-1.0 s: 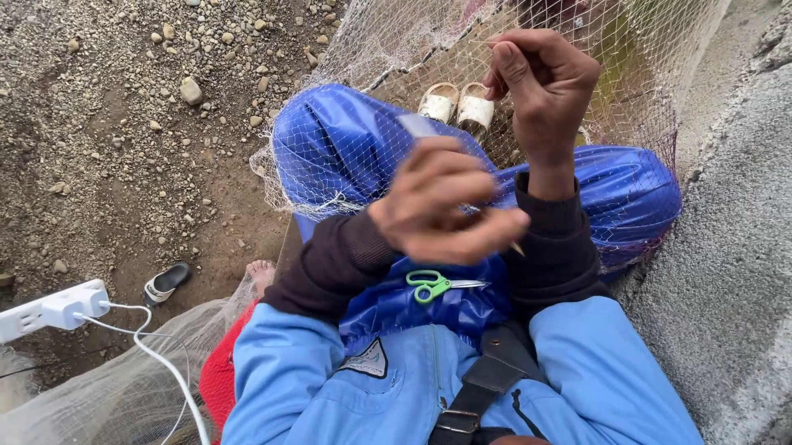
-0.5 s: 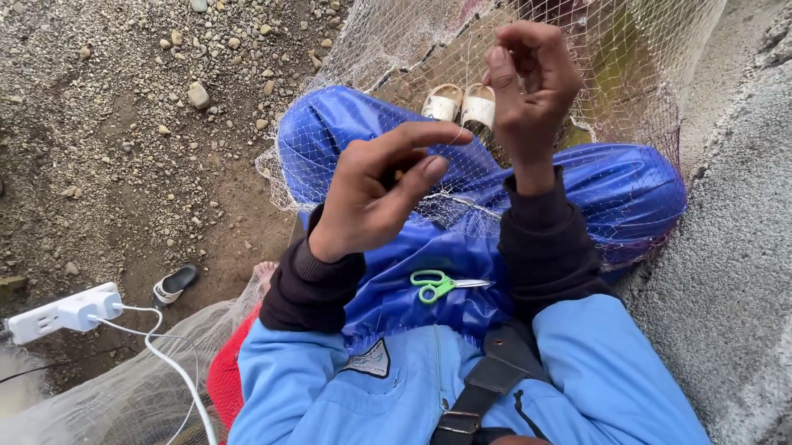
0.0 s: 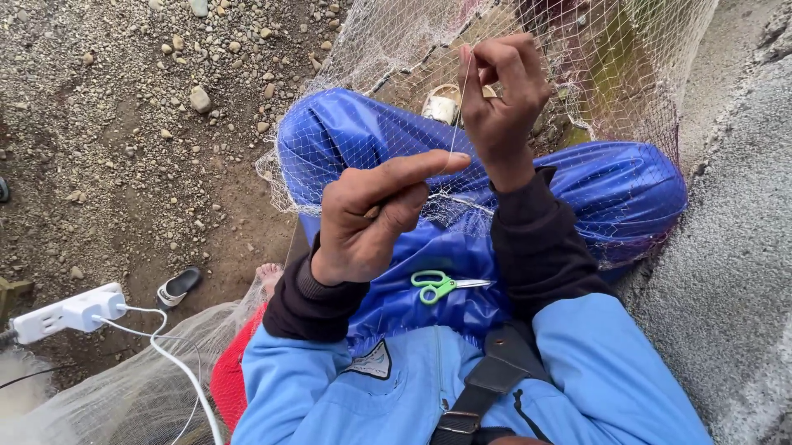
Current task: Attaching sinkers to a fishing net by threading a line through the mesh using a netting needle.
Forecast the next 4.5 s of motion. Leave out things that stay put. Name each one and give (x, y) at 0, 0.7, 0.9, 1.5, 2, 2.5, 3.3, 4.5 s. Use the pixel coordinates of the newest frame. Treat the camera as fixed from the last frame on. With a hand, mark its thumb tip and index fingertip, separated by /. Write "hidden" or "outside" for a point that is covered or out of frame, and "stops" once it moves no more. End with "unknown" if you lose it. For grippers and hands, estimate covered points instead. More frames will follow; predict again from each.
slender netting needle: (394, 184) (400, 193) (438, 207) (483, 241) (447, 161) (399, 56) (473, 146) (341, 261)
thin white line: (459, 109) (457, 102) (521, 107) (488, 127) (479, 93) (469, 54) hidden (417, 150)
left hand: (419, 189)/(447, 157) (439, 187)/(448, 127) (470, 198)/(478, 155) (494, 244)/(529, 244) (399, 144)/(425, 125) (409, 52)/(411, 50) (518, 195)/(519, 204) (359, 260)/(396, 240)
right hand: (465, 47)/(471, 58) (458, 50)/(471, 61) (493, 50)/(489, 62) (455, 88)/(468, 79) (480, 61)/(484, 63) (485, 59)/(489, 61) (495, 47)/(503, 46) (453, 59)/(470, 62)

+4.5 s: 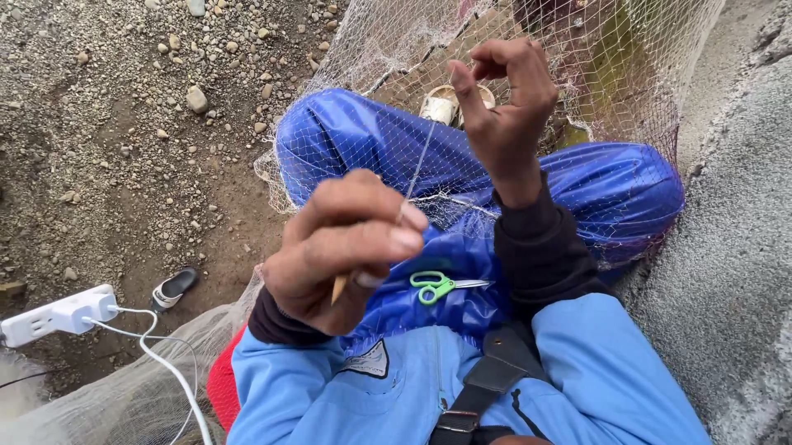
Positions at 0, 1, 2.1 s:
slender netting needle: (350, 262) (415, 310) (451, 260)
thin white line: (423, 151) (462, 174) (449, 187)
white mesh fishing net: (495, 87) (497, 90) (470, 106)
left hand: (369, 262)/(406, 242) (448, 293)/(481, 288) (452, 282)/(463, 276)
right hand: (457, 61)/(474, 64) (457, 59)/(468, 67) (483, 289)/(413, 207)

